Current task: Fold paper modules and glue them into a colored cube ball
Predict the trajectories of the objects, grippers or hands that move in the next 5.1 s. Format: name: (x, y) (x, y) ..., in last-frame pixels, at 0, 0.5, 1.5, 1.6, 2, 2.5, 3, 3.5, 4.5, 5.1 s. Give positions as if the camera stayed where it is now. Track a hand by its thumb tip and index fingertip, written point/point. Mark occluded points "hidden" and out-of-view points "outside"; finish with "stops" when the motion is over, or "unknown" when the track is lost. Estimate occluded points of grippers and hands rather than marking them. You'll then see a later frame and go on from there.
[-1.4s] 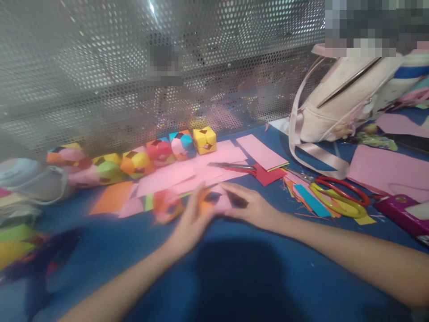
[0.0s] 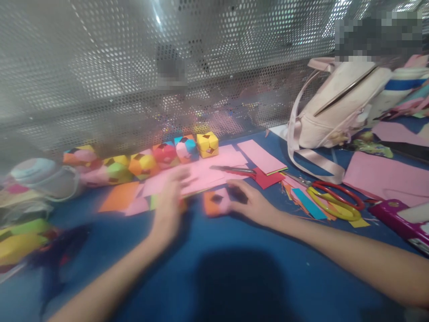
orange and pink paper cube: (217, 202) (215, 208) (209, 219) (209, 219) (211, 214) (214, 209) (215, 190) (208, 178) (201, 192) (201, 194)
yellow, pink and orange paper cube: (181, 205) (170, 207) (169, 181) (170, 182) (171, 184) (182, 187) (181, 188) (189, 187) (186, 196) (188, 197)
left hand: (174, 183)/(188, 174) (169, 221)/(163, 187) unknown
right hand: (226, 205)/(225, 183) (225, 220)/(212, 186) (169, 199)/(169, 172) (169, 199)/(172, 172) (175, 196)/(175, 175) (216, 231)/(200, 200) (213, 188)/(206, 176) (217, 163)/(205, 163) (210, 206)/(205, 176) (208, 202)/(204, 176)

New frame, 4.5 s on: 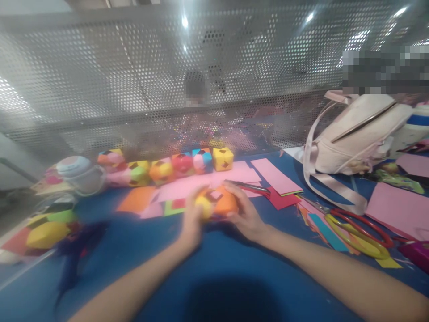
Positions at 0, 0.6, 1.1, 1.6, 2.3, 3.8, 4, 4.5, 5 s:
yellow, pink and orange paper cube: (204, 205) (206, 206) (206, 206) (208, 202) (211, 198) hidden (211, 197) (208, 196) (208, 194)
right hand: (227, 217)/(224, 188) (225, 213)/(223, 188) (227, 211)/(220, 189) (224, 190)/(217, 182) (224, 190)/(219, 176) (223, 185)/(218, 184) (224, 184)/(216, 187) (218, 203)/(215, 179) (222, 198)/(217, 180)

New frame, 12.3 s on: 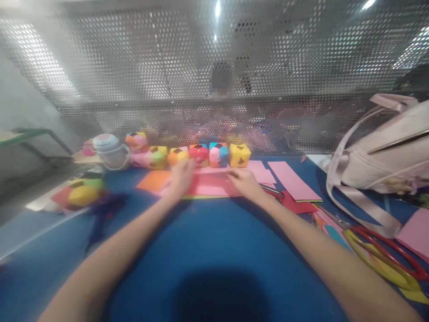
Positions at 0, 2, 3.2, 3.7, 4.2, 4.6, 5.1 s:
rectangular pink paper sheet: (210, 173) (211, 186) (233, 191) (221, 198) (227, 204) stops
small pink paper square: hidden (240, 200) (236, 232) stops
orange paper square: (154, 182) (154, 182) (154, 182) (154, 182) (166, 176) (173, 178) (182, 180)
left hand: (191, 162)/(191, 171) (199, 172)/(200, 176) (202, 197)/(200, 203) (181, 196)/(183, 198) (173, 180)/(169, 179) (167, 182)/(167, 178) (182, 185)/(184, 181)
right hand: (227, 178)/(220, 174) (244, 190)/(238, 189) (254, 187)/(245, 181) (243, 192)/(235, 184) (242, 189)/(238, 188) (240, 193)/(237, 194) (242, 193)/(238, 194)

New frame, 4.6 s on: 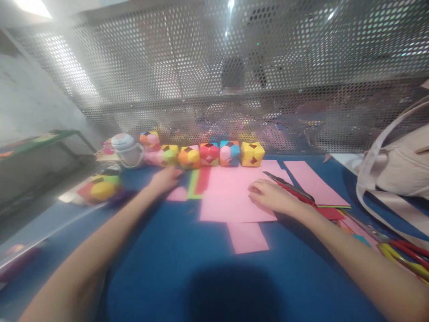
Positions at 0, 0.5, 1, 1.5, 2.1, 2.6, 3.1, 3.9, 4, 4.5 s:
rectangular pink paper sheet: (237, 205) (238, 205) (238, 205) (238, 205) (235, 202) (256, 191) (256, 197) stops
orange paper square: (184, 176) (193, 178) (202, 181) (195, 177) (186, 177) (199, 179) (194, 180) stops
small triangular pink paper piece: (177, 194) (177, 194) (177, 194) (177, 194) (177, 194) (177, 194) (177, 194) (181, 196) (182, 197) (199, 205)
slim dark pen: (288, 186) (288, 186) (288, 186) (288, 186) (288, 186) (288, 186) (286, 187) (293, 189) (293, 189) (297, 190)
left hand: (178, 179)/(178, 175) (192, 183)/(194, 179) (227, 182)/(224, 180) (218, 180)/(216, 177) (207, 176)/(205, 177) (198, 171)/(197, 174) unknown
right hand: (252, 193)/(249, 193) (254, 194)/(250, 194) (249, 200)/(249, 197) (248, 199)/(249, 197) (249, 200)/(248, 194) (272, 183)/(266, 183) (283, 182)/(285, 179) unknown

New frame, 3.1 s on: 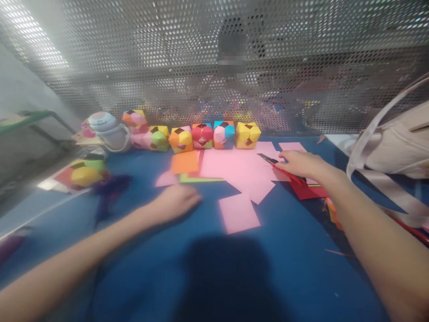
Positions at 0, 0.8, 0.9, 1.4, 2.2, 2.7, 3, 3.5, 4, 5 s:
small triangular pink paper piece: (166, 180) (172, 180) (173, 181) (191, 188) (179, 191) (173, 192) stops
slim dark pen: (280, 167) (286, 169) (287, 169) (290, 170) (281, 163) stops

